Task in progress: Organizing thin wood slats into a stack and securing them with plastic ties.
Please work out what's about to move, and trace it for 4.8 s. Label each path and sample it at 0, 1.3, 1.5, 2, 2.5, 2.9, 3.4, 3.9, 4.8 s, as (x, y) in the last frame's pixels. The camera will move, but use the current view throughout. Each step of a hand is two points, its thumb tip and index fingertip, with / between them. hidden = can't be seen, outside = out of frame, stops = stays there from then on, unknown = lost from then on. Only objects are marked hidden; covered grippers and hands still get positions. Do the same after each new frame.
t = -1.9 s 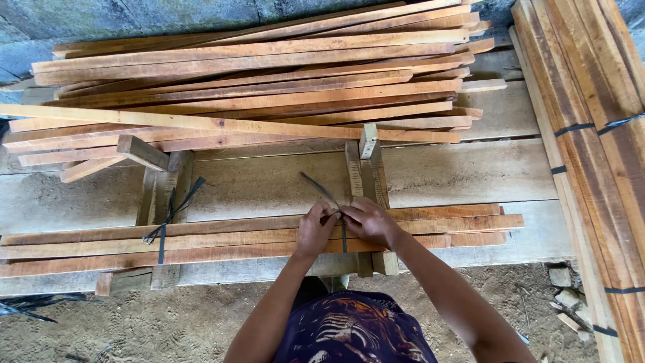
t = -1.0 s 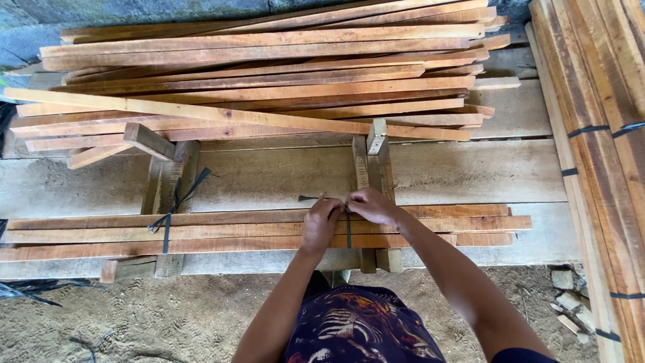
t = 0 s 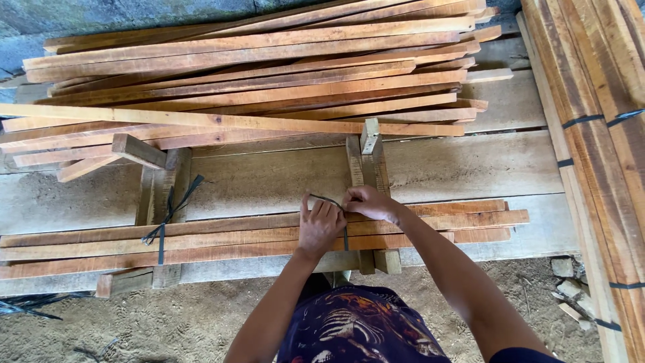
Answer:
bundle of wood slats: (264, 236) (264, 236) (264, 236) (264, 236) (264, 236) (264, 236) (255, 242) (250, 235) (241, 213)
black plastic tie: (343, 211) (342, 208) (339, 208) (339, 209) (341, 206) (340, 210) (340, 231) (337, 194) (337, 194)
left hand: (340, 208)/(333, 212) (341, 211)/(336, 220) (338, 207)/(333, 221) (338, 209)/(328, 227) (341, 211)/(335, 228) (339, 212)/(334, 228) (305, 217)/(307, 211) (213, 225)/(202, 212) (203, 235)/(213, 204)
right hand: (344, 209)/(346, 209) (337, 186)/(352, 200) (335, 185)/(353, 198) (326, 181)/(344, 197) (325, 185)/(337, 195) (331, 185)/(337, 191) (330, 190)/(335, 203) (293, 221)/(301, 198) (320, 224)/(298, 190)

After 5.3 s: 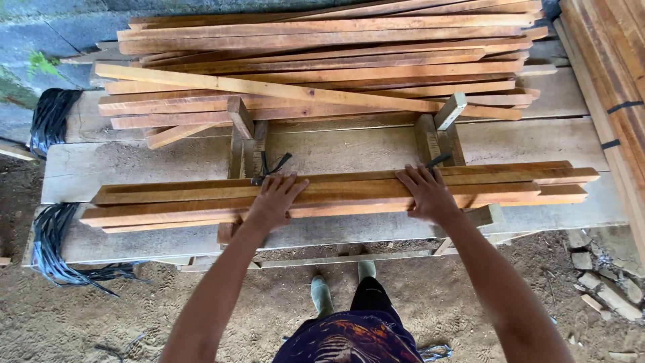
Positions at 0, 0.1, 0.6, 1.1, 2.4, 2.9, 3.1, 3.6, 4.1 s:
bundle of wood slats: (341, 193) (342, 195) (345, 185) (343, 186) (355, 185) (357, 184) (356, 185) (367, 185) (367, 184)
left hand: (286, 220)/(307, 180) (285, 222)/(308, 178) (284, 204)/(289, 165) (343, 194)/(341, 165) (334, 203)/(326, 166) (382, 198)/(379, 165) (379, 196)/(376, 163) (455, 200)/(435, 163) (451, 199)/(436, 164)
right hand: (410, 212)/(396, 172) (412, 215)/(397, 172) (413, 203)/(415, 160) (347, 196)/(349, 168) (397, 197)/(404, 168) (440, 195)/(432, 158) (488, 192)/(488, 156) (487, 192)/(497, 160) (488, 192)/(498, 163)

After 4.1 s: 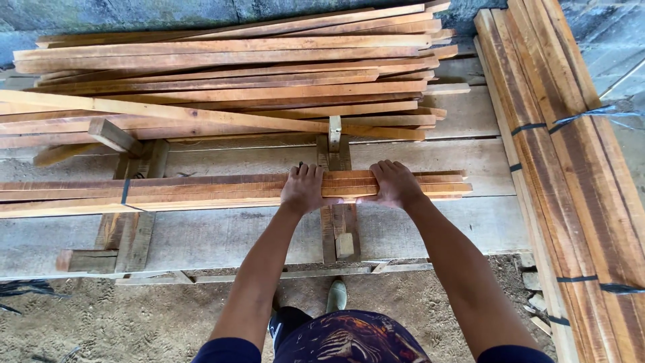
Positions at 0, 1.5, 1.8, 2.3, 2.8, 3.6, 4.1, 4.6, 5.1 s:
bundle of wood slats: (217, 192) (221, 194) (218, 195) (213, 188) (218, 178) (218, 174) (220, 171) (219, 161) (216, 156)
left hand: (332, 208)/(317, 173) (286, 205)/(287, 171) (195, 215)/(190, 177) (196, 203)/(177, 171) (202, 179)/(190, 162) (197, 200)/(198, 168) (188, 191)/(201, 158) (188, 173)/(196, 143) (186, 175)/(182, 136)
right hand: (365, 201)/(373, 172) (334, 206)/(342, 174) (313, 212)/(329, 175) (249, 202)/(261, 169) (247, 186)/(259, 158) (257, 191)/(236, 161) (254, 187)/(234, 154) (256, 167)/(252, 143) (241, 172)/(241, 139)

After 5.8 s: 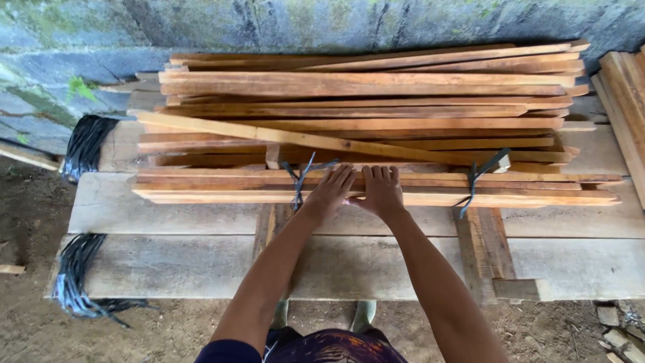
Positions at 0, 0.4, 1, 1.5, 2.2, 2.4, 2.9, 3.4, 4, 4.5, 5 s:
left hand: (332, 211)/(354, 173) (318, 212)/(330, 199) (233, 189)/(225, 159) (171, 172)/(165, 161) (168, 172)/(178, 170) (167, 172)/(177, 173) (148, 166)/(164, 149) (243, 171)/(236, 155) (295, 198)/(283, 170) (354, 196)/(343, 154) (351, 202)/(347, 171)
right hand: (351, 204)/(366, 173) (326, 209)/(335, 161) (289, 190)/(296, 159) (273, 204)/(255, 167) (252, 195)/(248, 166) (252, 195)/(249, 165) (248, 195)/(249, 163) (251, 190)/(249, 158) (335, 217)/(324, 177) (419, 208)/(425, 167) (415, 205)/(428, 174)

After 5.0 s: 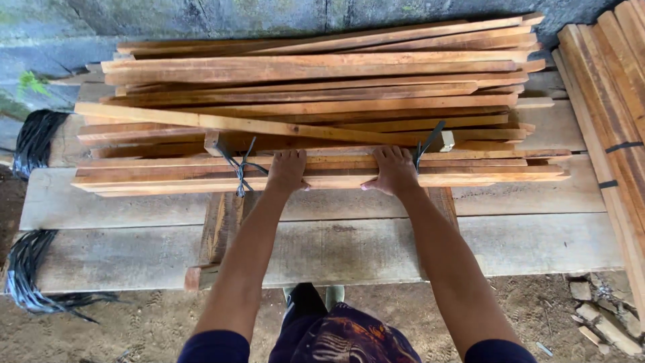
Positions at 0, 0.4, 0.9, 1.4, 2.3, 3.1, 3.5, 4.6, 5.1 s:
bundle of wood slats: (322, 170) (321, 195) (326, 198) (326, 183) (330, 183) (322, 174) (331, 195) (484, 208) (627, 242)
left hand: (305, 188)/(299, 157) (300, 211)/(295, 182) (304, 215)/(308, 175) (291, 189)/(292, 170) (296, 191)/(300, 187) (266, 177)/(267, 191) (267, 188)/(268, 197) (434, 142)/(409, 146) (607, 172)/(542, 166)
right hand: (364, 187)/(375, 155) (362, 214)/(374, 184) (363, 211)/(371, 180) (362, 190)/(372, 157) (351, 174)/(373, 161) (321, 152)/(354, 169) (351, 195)/(374, 182) (496, 244)/(557, 241) (638, 291)/outside

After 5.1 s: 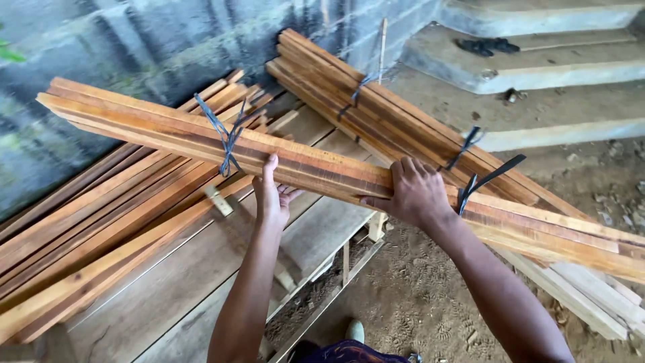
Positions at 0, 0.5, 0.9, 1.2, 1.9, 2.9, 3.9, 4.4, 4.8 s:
bundle of wood slats: (338, 176) (399, 146) (419, 129) (425, 131) (420, 130) (417, 123) (420, 132) (417, 131) (409, 140)
left hand: (273, 150)/(267, 163) (355, 110)/(343, 127) (384, 93)/(368, 112) (392, 99)/(379, 116) (404, 103)/(374, 107) (397, 101)/(365, 103) (394, 105)/(364, 108) (415, 93)/(382, 114) (401, 112)/(371, 123)
right hand: (367, 202)/(397, 172) (424, 172)/(452, 154) (436, 154)/(460, 138) (443, 156)/(463, 141) (427, 149)/(447, 141) (425, 144)/(445, 135) (424, 144)/(445, 136) (426, 159)/(439, 144) (428, 164)/(436, 146)

